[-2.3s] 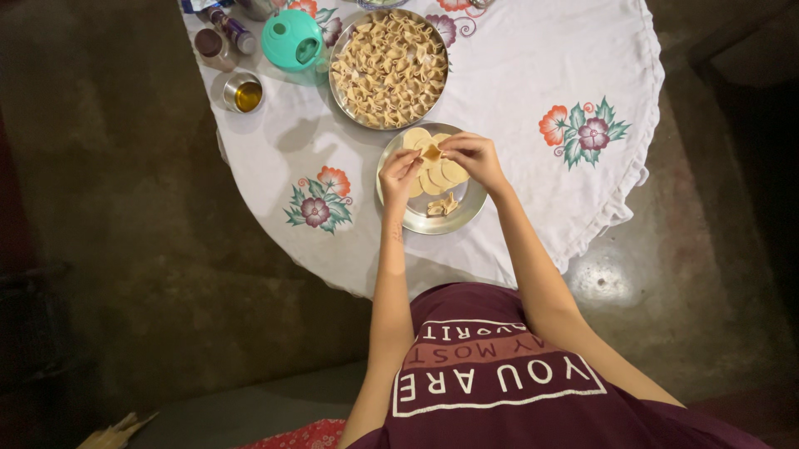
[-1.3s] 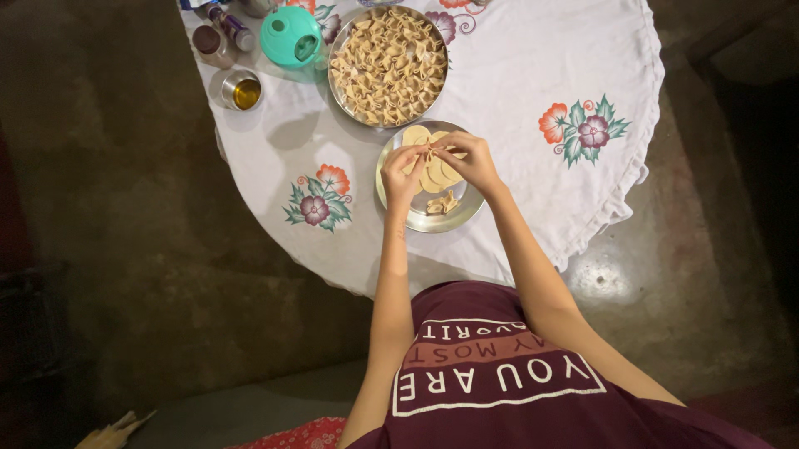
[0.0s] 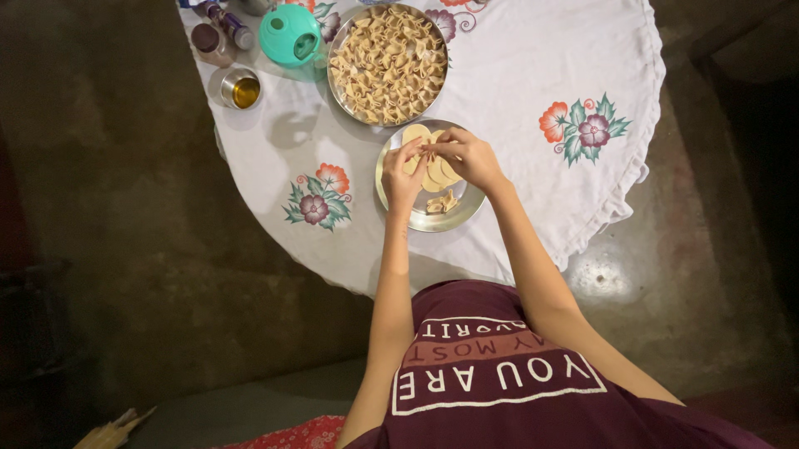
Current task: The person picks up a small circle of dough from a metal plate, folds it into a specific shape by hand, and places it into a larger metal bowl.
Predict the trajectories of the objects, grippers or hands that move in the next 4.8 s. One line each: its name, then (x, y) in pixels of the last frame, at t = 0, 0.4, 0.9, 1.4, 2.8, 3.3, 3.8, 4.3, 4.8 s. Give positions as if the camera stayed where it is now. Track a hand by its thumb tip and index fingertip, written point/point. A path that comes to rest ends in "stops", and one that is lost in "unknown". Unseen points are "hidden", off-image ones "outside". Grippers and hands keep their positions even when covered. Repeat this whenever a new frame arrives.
small dough circle (folded by hand): (426, 151) (427, 154) (429, 159) (424, 163) (418, 175) (419, 175) (417, 175) (413, 173) (411, 171)
left hand: (426, 156)/(419, 138) (426, 157)/(416, 148) (427, 162)/(422, 157) (365, 163)/(393, 134) (370, 155)/(403, 120) (371, 156)/(403, 123) (370, 160)/(402, 124) (364, 167)/(389, 126) (362, 165)/(389, 124)
right hand: (440, 155)/(426, 146) (438, 154)/(435, 150) (440, 154)/(436, 152) (431, 161)/(431, 156) (433, 172)/(422, 166) (433, 170)/(417, 169) (432, 171)/(415, 165) (418, 182)/(409, 160) (415, 172)/(414, 163)

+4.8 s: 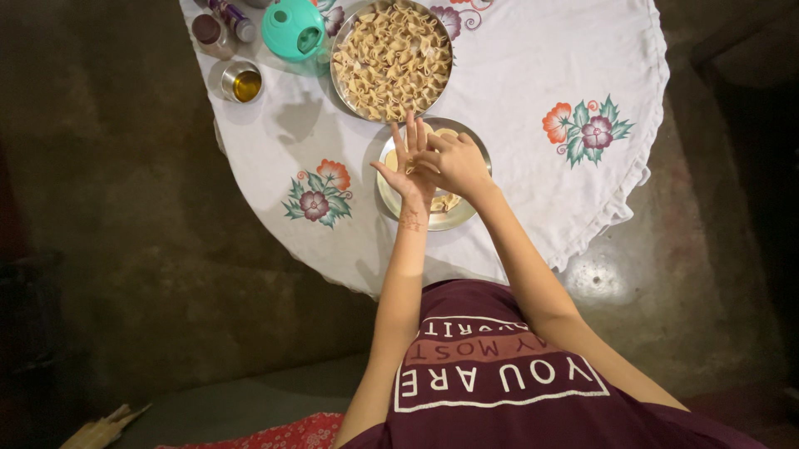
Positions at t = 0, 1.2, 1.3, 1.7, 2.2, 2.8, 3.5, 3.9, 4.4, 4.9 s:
small dough circle (folded by hand): (415, 168) (415, 165) (417, 164) (428, 162) (461, 177) (460, 183) stops
left hand: (366, 162)/(393, 121) (367, 159)/(397, 119) (368, 157)/(401, 117) (378, 154)/(408, 123) (364, 183)/(383, 161) (365, 185)/(384, 162) (367, 182)/(385, 161) (381, 167)/(392, 153) (390, 159)/(401, 149) (397, 159)/(404, 150)
right hand: (419, 170)/(418, 161) (423, 165)/(425, 160) (425, 162)/(427, 157) (439, 160)/(438, 158) (468, 178)/(469, 177) (468, 180)/(464, 181) (468, 176)/(459, 170) (460, 159)/(451, 147) (440, 146)/(435, 120) (433, 141)/(425, 125)

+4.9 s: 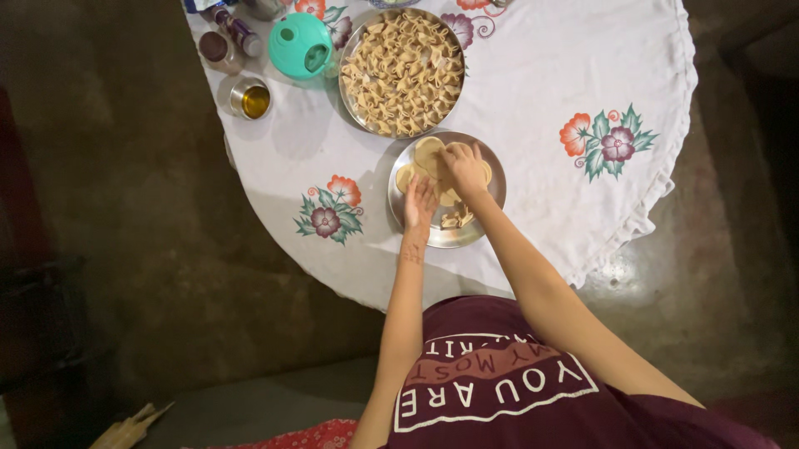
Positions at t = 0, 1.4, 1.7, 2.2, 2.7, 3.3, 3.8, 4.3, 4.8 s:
small dough circle (folded by hand): (441, 162) (443, 181) (443, 181) (443, 185) (441, 184) (440, 185) (447, 185) stops
left hand: (410, 183)/(418, 172) (431, 184)/(431, 175) (432, 183)/(431, 175) (436, 183)/(438, 179) (432, 182)/(432, 178) (428, 182)/(424, 176) (428, 183)/(428, 179) (451, 199)/(448, 191) (448, 194)/(444, 188)
right hand: (448, 165)/(440, 149) (450, 178)/(447, 172) (452, 172)/(448, 171) (449, 175)/(445, 179) (445, 183)/(448, 180) (449, 178)/(449, 178) (456, 177)/(455, 173) (460, 177)/(457, 175) (458, 172)/(451, 170)

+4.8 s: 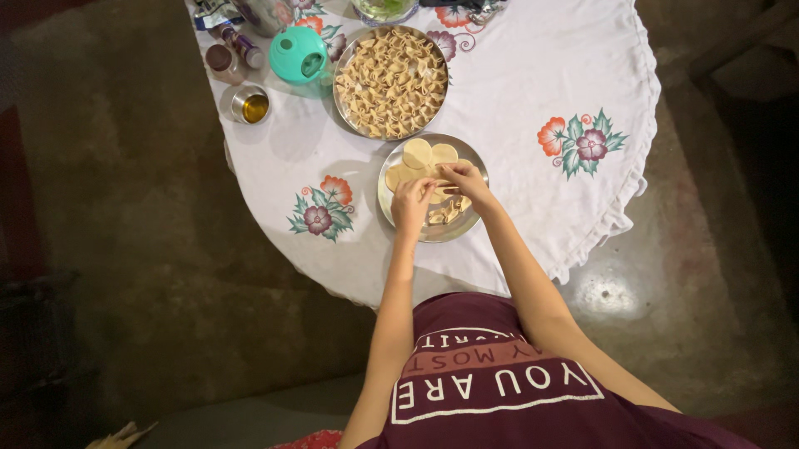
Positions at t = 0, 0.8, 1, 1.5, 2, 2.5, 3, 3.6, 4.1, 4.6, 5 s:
small dough circle (folded by hand): (438, 182) (424, 180) (425, 178) (427, 174) (426, 173) (424, 161) (419, 148) (404, 91) (407, 92) (429, 133) (440, 135)
left hand: (435, 186)/(431, 181) (421, 181)/(415, 179) (421, 178)/(412, 174) (421, 181)/(420, 175) (417, 180)/(415, 173) (415, 169)/(413, 162) (405, 151)/(405, 145) (394, 102)/(390, 92) (397, 105)/(392, 95) (417, 138)/(414, 132) (429, 138)/(426, 133)
right hand: (445, 169)/(438, 168) (433, 175)/(425, 173) (435, 174)/(427, 172) (438, 171)/(430, 168) (440, 174)/(437, 168) (436, 156)/(433, 150) (431, 142)/(428, 138) (419, 88)/(415, 81) (425, 90)/(420, 81) (447, 137)/(444, 129) (453, 135)/(451, 131)

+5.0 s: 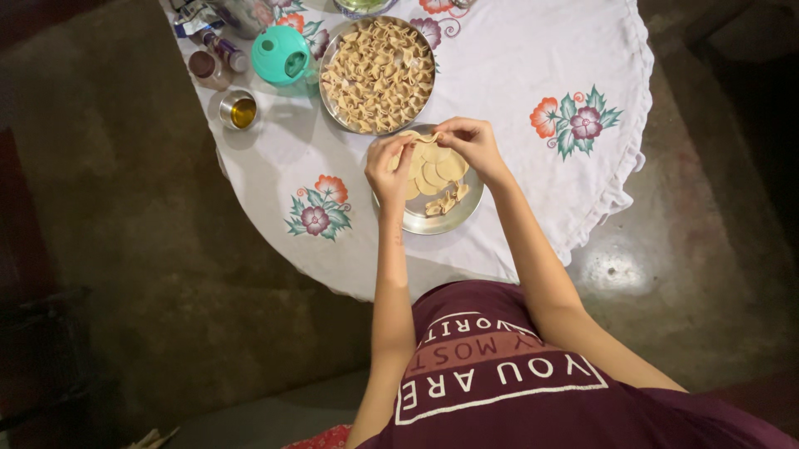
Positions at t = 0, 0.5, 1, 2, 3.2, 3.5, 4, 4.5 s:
small dough circle (folded by hand): (424, 137) (427, 130) (427, 131) (421, 142) (420, 148) (423, 150) (422, 168) (414, 172)
left hand: (412, 143)/(408, 137) (416, 142)/(412, 134) (417, 141)/(415, 132) (416, 147)/(412, 136) (417, 151)/(400, 134) (420, 153)/(410, 148) (370, 154)/(400, 122) (368, 155)/(402, 114)
right hand: (439, 136)/(436, 131) (440, 128)/(439, 123) (441, 130)/(438, 125) (430, 143)/(428, 139) (429, 146)/(428, 141) (430, 146)/(430, 142) (430, 164)/(427, 157) (422, 171)/(420, 162)

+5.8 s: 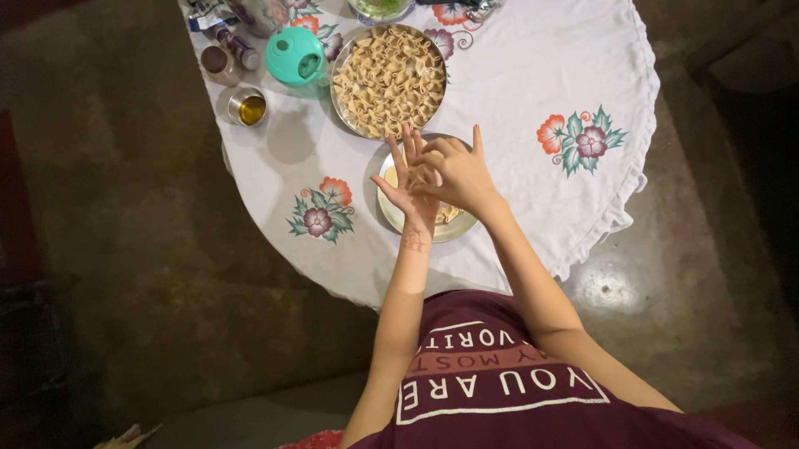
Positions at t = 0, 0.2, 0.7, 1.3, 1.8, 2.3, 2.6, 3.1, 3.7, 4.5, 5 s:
small dough circle (folded by hand): (417, 181) (415, 181) (414, 180) (413, 180) (415, 179) (413, 174) (410, 173) (416, 174) (470, 173) (469, 184) (465, 184)
left hand: (368, 175)/(391, 133) (366, 176)/(390, 133) (366, 178)/(389, 135) (365, 179)/(386, 135) (368, 178)/(390, 135) (360, 177)/(384, 133) (358, 175)/(382, 132) (364, 175)/(389, 137) (362, 179)/(382, 147) (368, 184)/(383, 160) (382, 186)/(392, 171)
right hand: (416, 192)/(418, 169) (419, 188)/(421, 170) (421, 184)/(423, 177) (419, 183)/(422, 170) (425, 177)/(426, 170) (424, 178)/(416, 176) (420, 176)/(415, 166) (426, 171)/(429, 167) (471, 172)/(479, 172) (468, 183)/(472, 182) (459, 173)/(463, 167)

